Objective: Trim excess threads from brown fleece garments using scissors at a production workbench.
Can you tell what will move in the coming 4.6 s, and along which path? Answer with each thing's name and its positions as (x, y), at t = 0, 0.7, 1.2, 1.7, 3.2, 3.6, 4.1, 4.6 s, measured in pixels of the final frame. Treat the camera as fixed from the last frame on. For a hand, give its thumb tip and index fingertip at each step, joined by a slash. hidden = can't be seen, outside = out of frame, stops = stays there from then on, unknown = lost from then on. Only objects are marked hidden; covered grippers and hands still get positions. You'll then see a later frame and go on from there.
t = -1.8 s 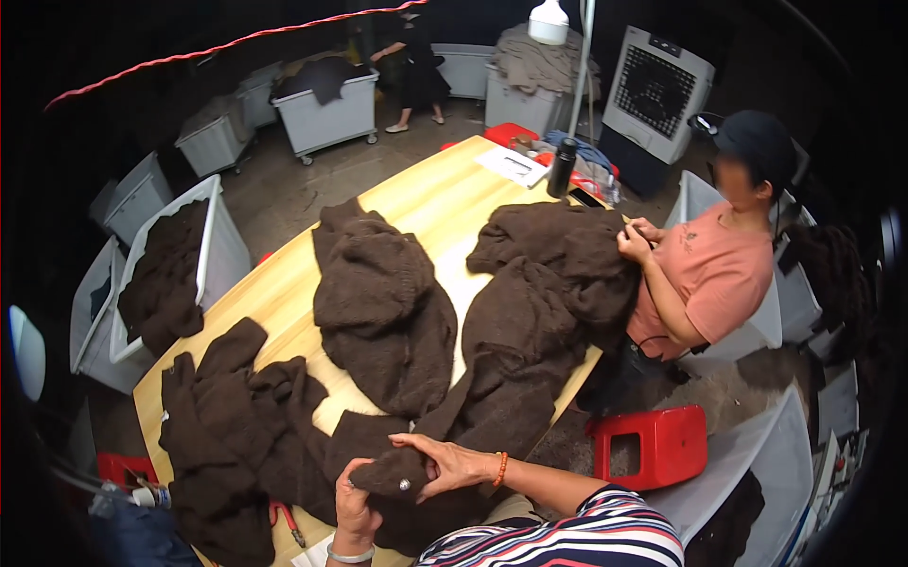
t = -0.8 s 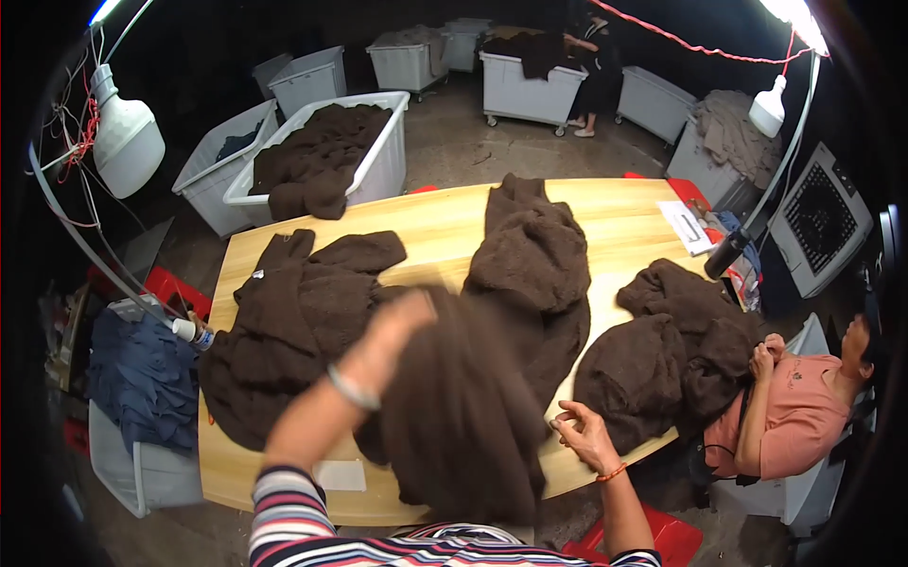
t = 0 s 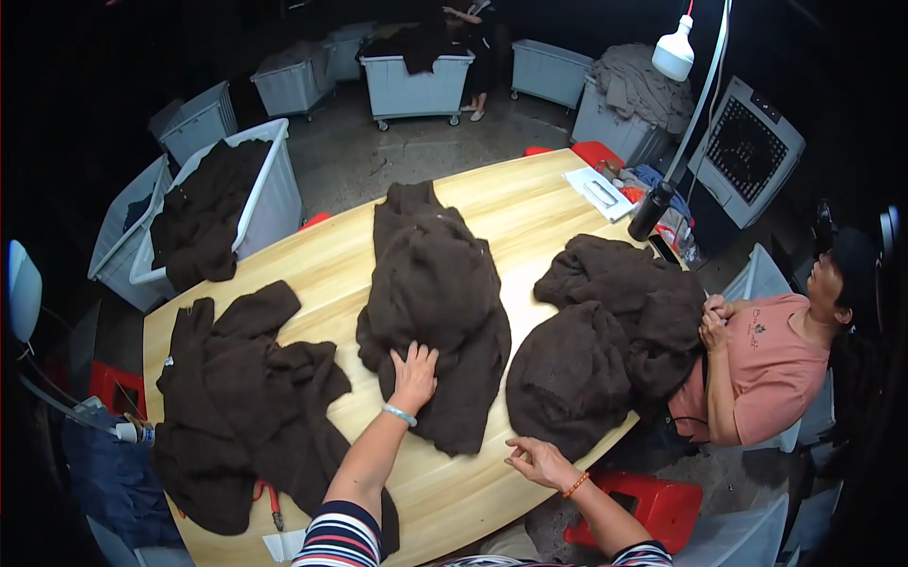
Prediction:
brown fleece cardigan with buttons: (437, 291) (411, 392) (407, 405) (388, 417) (412, 420) (412, 420) (419, 397) (415, 396)
brown fleece cardigan with buttons: (461, 404) (408, 498) (335, 490) stops
red air blow gun with metal nozzle: (268, 495) (268, 495) (268, 495) hidden (278, 477) (354, 487) (500, 480) (561, 499)
left hand: (435, 378)/(436, 349) (389, 471)/(379, 448) (434, 462)/(412, 424) (266, 473)/(274, 455) (284, 498)/(277, 487) (348, 566)/(329, 563) (456, 515)/(443, 498) (436, 487)/(435, 477)
right hand: (509, 460)/(510, 443) (484, 436)/(493, 409) (424, 466)/(434, 444) (444, 445)/(451, 397) (490, 462)/(481, 441) (416, 556)/(407, 527) (510, 498)/(514, 482) (557, 510)/(559, 498)

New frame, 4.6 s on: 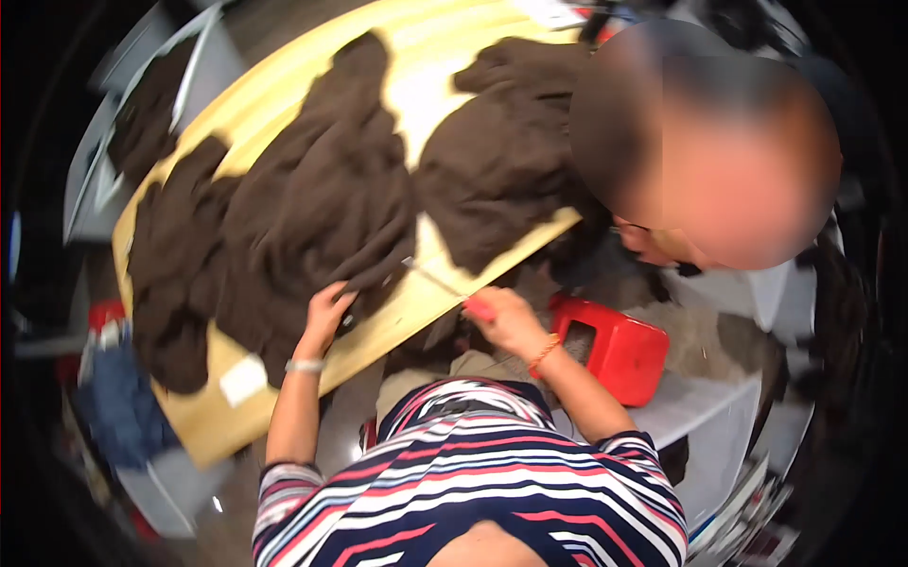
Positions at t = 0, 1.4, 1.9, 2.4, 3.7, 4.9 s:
brown fleece cardigan with buttons: (329, 213) (332, 242) (327, 239) (320, 231) (327, 238) (342, 227)
red air blow gun with metal nozzle: (478, 308) (482, 321) (475, 327) (487, 316) (487, 327) (272, 248)
left hand: (348, 300)/(350, 291) (398, 298)/(386, 286) (403, 302)/(395, 301) (398, 281)/(391, 272) (405, 331)/(393, 309) (352, 310)/(344, 306)
right hand: (465, 316)/(468, 302) (492, 326)/(491, 318) (487, 329)/(487, 322) (497, 320)/(499, 312) (495, 328)/(490, 320) (290, 244)/(281, 233)

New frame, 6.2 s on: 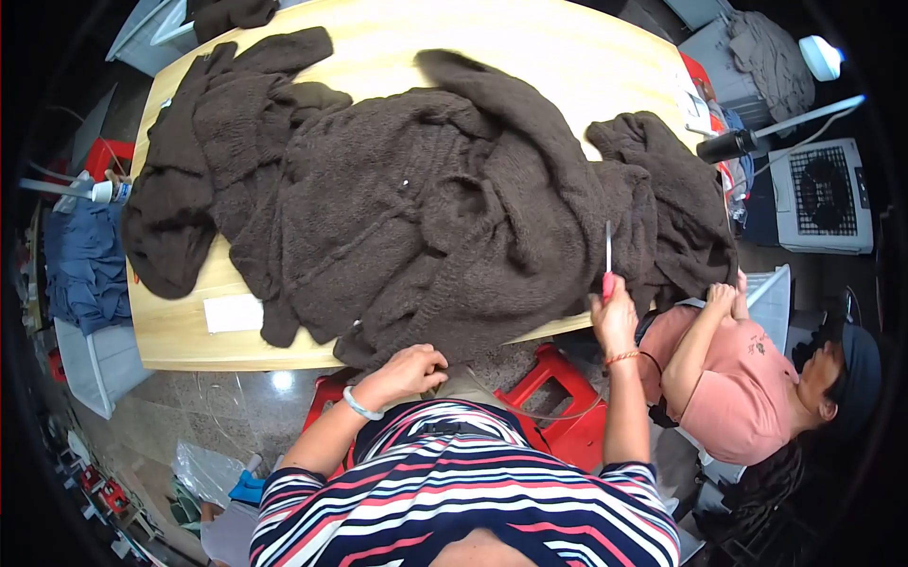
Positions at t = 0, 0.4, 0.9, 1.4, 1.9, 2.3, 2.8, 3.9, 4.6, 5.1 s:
brown fleece cardigan with buttons: (504, 234) (527, 229) (513, 233) (501, 234) (513, 237) (516, 243) (502, 246) (506, 234) (498, 239) (493, 247)
red air blow gun with metal nozzle: (609, 285) (557, 278) (550, 343) (474, 195) (580, 260) (551, 364) (542, 365) (551, 330) (553, 329) (543, 361)
left hand: (439, 377)/(442, 367) (482, 227)/(465, 200) (438, 325)/(444, 314) (430, 299)/(431, 288) (472, 289)/(476, 276) (471, 288)/(471, 277) (442, 280)/(441, 266) (456, 220)/(462, 216) (466, 286)/(468, 286) (462, 290)/(465, 285)
right hand: (600, 294)/(612, 273) (539, 283)/(537, 269) (530, 349)/(526, 346) (476, 219)/(481, 214) (564, 267)/(570, 247) (549, 371)/(547, 348) (540, 374)/(537, 347) (541, 339)/(542, 313) (547, 340)/(551, 322) (548, 369)/(552, 356)

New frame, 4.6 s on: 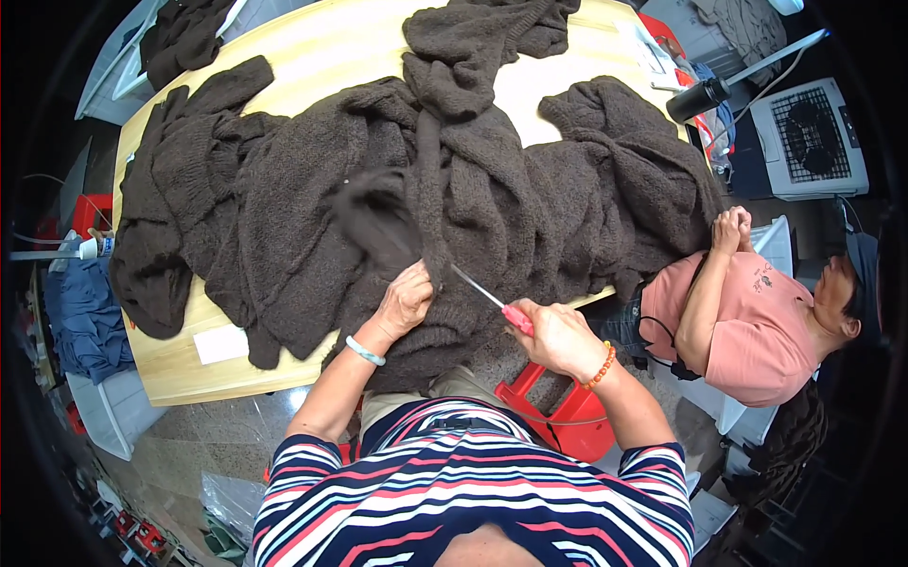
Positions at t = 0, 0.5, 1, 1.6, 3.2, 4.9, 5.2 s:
brown fleece cardigan with buttons: (454, 234) (453, 243) (466, 241) (452, 245) (584, 181) (623, 144) (623, 144)
brown fleece cardigan with buttons: (298, 227) (298, 227) (298, 227) (298, 227) (298, 227) (359, 208) (362, 209)
red air blow gun with metal nozzle: (518, 319) (513, 354) (527, 348) (513, 390) hidden (514, 306) (506, 309)
left hand: (429, 286)/(430, 285) (427, 290)/(429, 285) (436, 341)/(432, 289) (417, 313)/(418, 296) (587, 347)/(612, 326) (437, 228)/(437, 213) (455, 227)/(451, 217)
right hand: (512, 332)/(516, 312) (519, 362)/(523, 347) (526, 361)/(529, 345) (516, 399)/(509, 380) (615, 228)/(623, 201) (511, 317)/(510, 294) (504, 317)/(503, 293)

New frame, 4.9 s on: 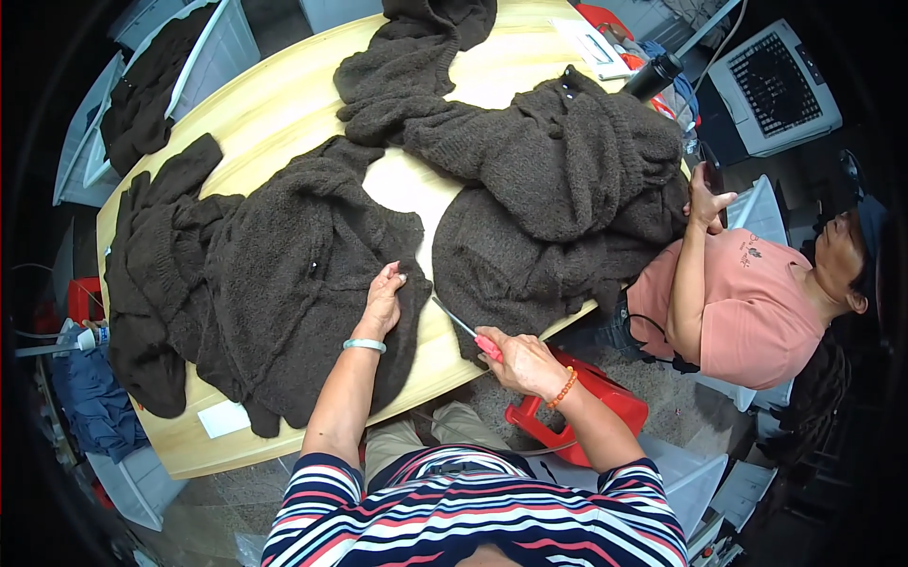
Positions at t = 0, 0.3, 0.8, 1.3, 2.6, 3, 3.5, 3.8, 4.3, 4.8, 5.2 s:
brown fleece cardigan with buttons: (312, 283) (312, 287) (313, 290) (310, 287) (309, 297) (311, 306) (314, 301) (315, 302) (316, 302) (318, 312) (330, 310)
red air blow gun with metal nozzle: (488, 346) (481, 350) (483, 349) (483, 348) (471, 340) (476, 317) (468, 347) (487, 354) (488, 347) (476, 285) (337, 240)
left hand: (403, 276)/(402, 261) (419, 273)/(415, 263) (421, 278)/(420, 274) (421, 284)/(420, 280) (417, 257)/(420, 247) (421, 263)/(422, 252) (409, 267)/(415, 256) (412, 264)/(414, 249) (428, 272)/(434, 269) (276, 278)/(263, 256) (236, 269)/(231, 257)
right hand: (486, 358)/(483, 334) (480, 360)/(475, 335) (484, 360)/(480, 340) (483, 360)/(479, 336) (465, 349)/(468, 335) (472, 327)/(478, 309) (463, 356)/(466, 337) (483, 367)/(484, 346) (482, 357)/(483, 335) (465, 295)/(466, 269) (333, 257)/(336, 232)

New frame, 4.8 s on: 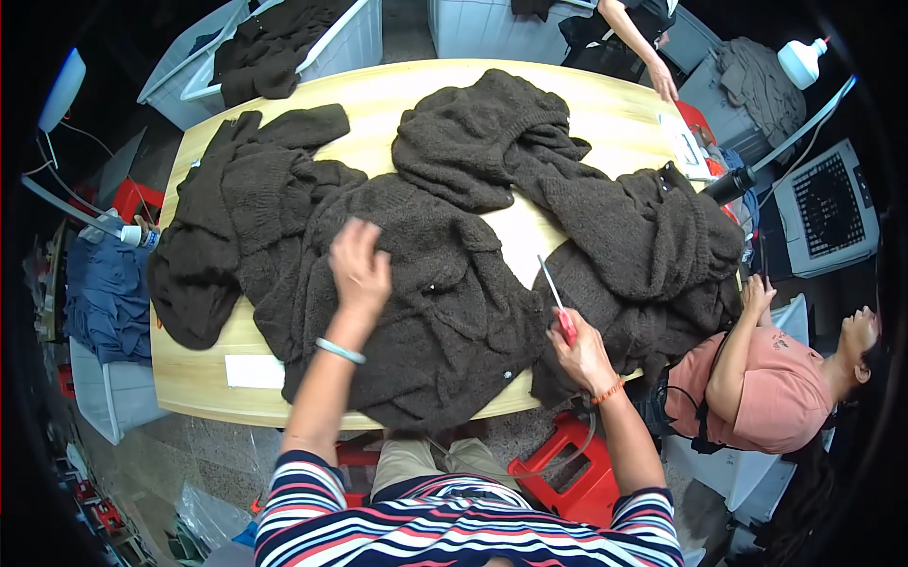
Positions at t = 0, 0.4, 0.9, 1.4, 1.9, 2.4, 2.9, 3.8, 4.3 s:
brown fleece cardigan with buttons: (418, 305) (420, 309) (453, 336) (492, 319) (460, 284) (453, 284) (461, 295) stops
red air blow gun with metal nozzle: (566, 326) (466, 248) (488, 307) (646, 340) (555, 377) (550, 395) (551, 419) (520, 393) (521, 384)
left hand: (388, 259)/(388, 234) (339, 237)/(342, 224) (444, 317)/(444, 293) (316, 199)/(339, 172) (433, 342)/(438, 346) (496, 353)/(490, 354) (489, 353)/(484, 353) (451, 321)/(451, 332) (445, 293)/(444, 295)
right hand: (555, 332)/(561, 311) (459, 261)/(466, 240) (471, 327)/(474, 289) (619, 345)/(630, 314) (557, 380)/(555, 361) (547, 398)/(545, 377) (550, 429)/(552, 411) (521, 400)/(524, 387) (519, 388)/(519, 372)

